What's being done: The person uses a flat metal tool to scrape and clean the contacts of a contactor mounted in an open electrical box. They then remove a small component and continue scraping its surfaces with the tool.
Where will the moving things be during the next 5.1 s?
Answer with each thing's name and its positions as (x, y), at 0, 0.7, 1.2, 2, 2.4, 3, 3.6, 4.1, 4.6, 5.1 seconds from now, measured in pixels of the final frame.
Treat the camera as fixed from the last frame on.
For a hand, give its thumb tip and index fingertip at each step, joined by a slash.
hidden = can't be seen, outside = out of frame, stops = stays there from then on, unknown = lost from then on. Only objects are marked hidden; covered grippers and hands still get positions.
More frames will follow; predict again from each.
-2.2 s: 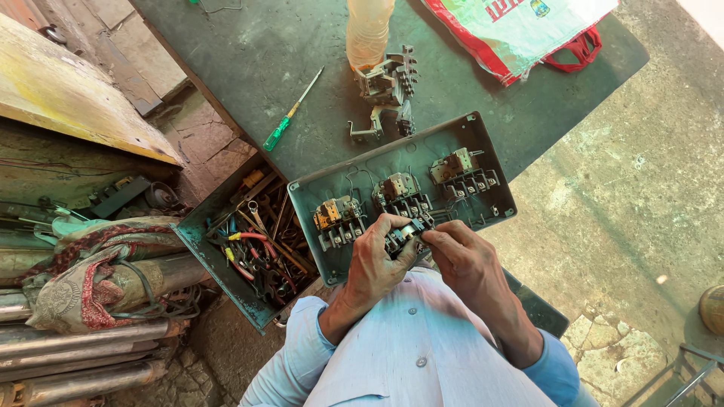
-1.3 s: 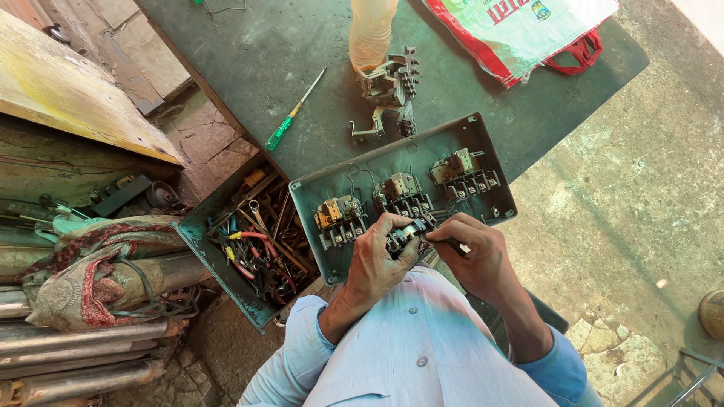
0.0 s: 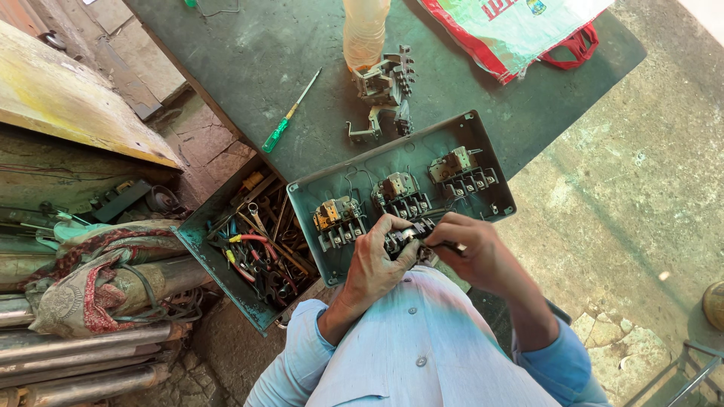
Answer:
small black contactor block: (408, 239) (410, 238) (411, 241) (408, 244) (406, 245) (393, 274) (411, 266) (413, 252) stops
flat grey scraping tool: (449, 245) (450, 247) (451, 247) (446, 252) (441, 255) (450, 298) (453, 271) (457, 266) (459, 272) hidden
left hand: (418, 242)/(408, 228) (419, 245)/(410, 230) (420, 246)/(412, 232) (418, 250)/(410, 235) (415, 250)/(408, 234) (398, 270)/(399, 250) (395, 275)/(411, 232) (414, 277)/(407, 222) (412, 264)/(404, 221) (414, 262)/(400, 217)
right hand: (430, 249)/(428, 243) (435, 251)/(431, 243) (437, 254)/(432, 245) (433, 257)/(427, 252) (430, 258)/(425, 249) (439, 277)/(438, 272) (440, 246)/(439, 242) (440, 240)/(439, 234) (442, 245)/(439, 239) (422, 270)/(414, 256)

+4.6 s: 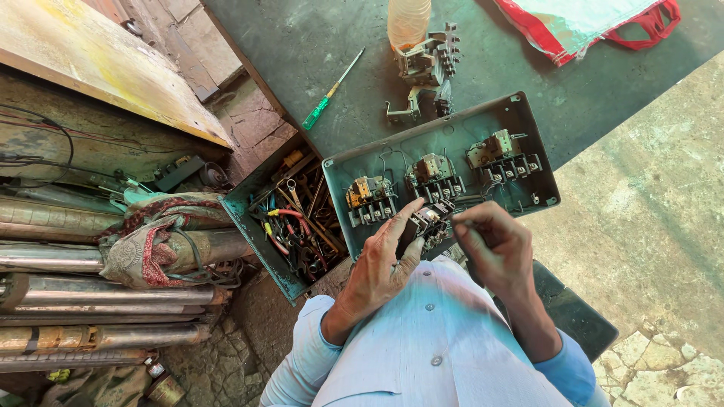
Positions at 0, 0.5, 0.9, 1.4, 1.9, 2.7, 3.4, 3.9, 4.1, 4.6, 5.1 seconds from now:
small black contactor block: (428, 226) (423, 225) (420, 230) (418, 230) (417, 233) (420, 235) (416, 227) (415, 221) (415, 219) (415, 218) (414, 225)
flat grey scraping tool: (473, 258) hidden hidden hidden hidden (464, 300) (449, 267) (447, 260) (446, 258) (451, 256) (449, 274)
left hand: (421, 242)/(418, 198) (424, 241)/(414, 193) (421, 243)/(416, 195) (420, 243)/(416, 195) (420, 247)/(417, 198) (423, 248)/(421, 201) (420, 232)/(419, 198) stops
right hand: (457, 229)/(455, 222) (433, 251)/(425, 234) (427, 247)/(422, 232) (426, 249)/(420, 235) (427, 251)/(420, 238) (432, 253)/(427, 240) (439, 232)/(438, 230) (432, 222)/(440, 225) (429, 220)/(436, 223) (434, 221)/(432, 218) (434, 226)/(433, 227)

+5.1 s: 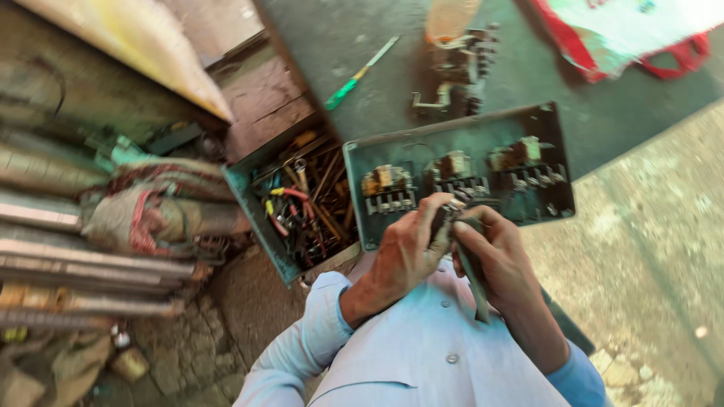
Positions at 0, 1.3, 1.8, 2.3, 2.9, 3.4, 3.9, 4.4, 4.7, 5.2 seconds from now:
small black contactor block: (445, 222) (430, 214) (432, 207) (439, 212) (437, 223) (434, 227) (436, 222) (437, 221) (436, 224) (437, 230)
flat grey scraping tool: (472, 275) (479, 273) (492, 258) (496, 248) (486, 258) (474, 234) (471, 244) hidden hidden hidden
left hand: (452, 227)/(447, 195) (436, 225)/(424, 194) (437, 215)/(424, 186) (442, 220)/(429, 190) (439, 226)/(434, 196) (438, 230)/(432, 198) (441, 233)/(435, 198) (442, 235)/(437, 198) (440, 237)/(439, 202) (440, 240)/(442, 208)
right hand: (461, 225)/(459, 226) (456, 223)/(448, 219) (465, 212)/(454, 208) (475, 213)/(465, 211) (474, 222)/(468, 214) (455, 230)/(450, 223) (455, 230)/(446, 224) (459, 243)/(444, 227) (457, 245)/(441, 234) (451, 243)/(443, 241)

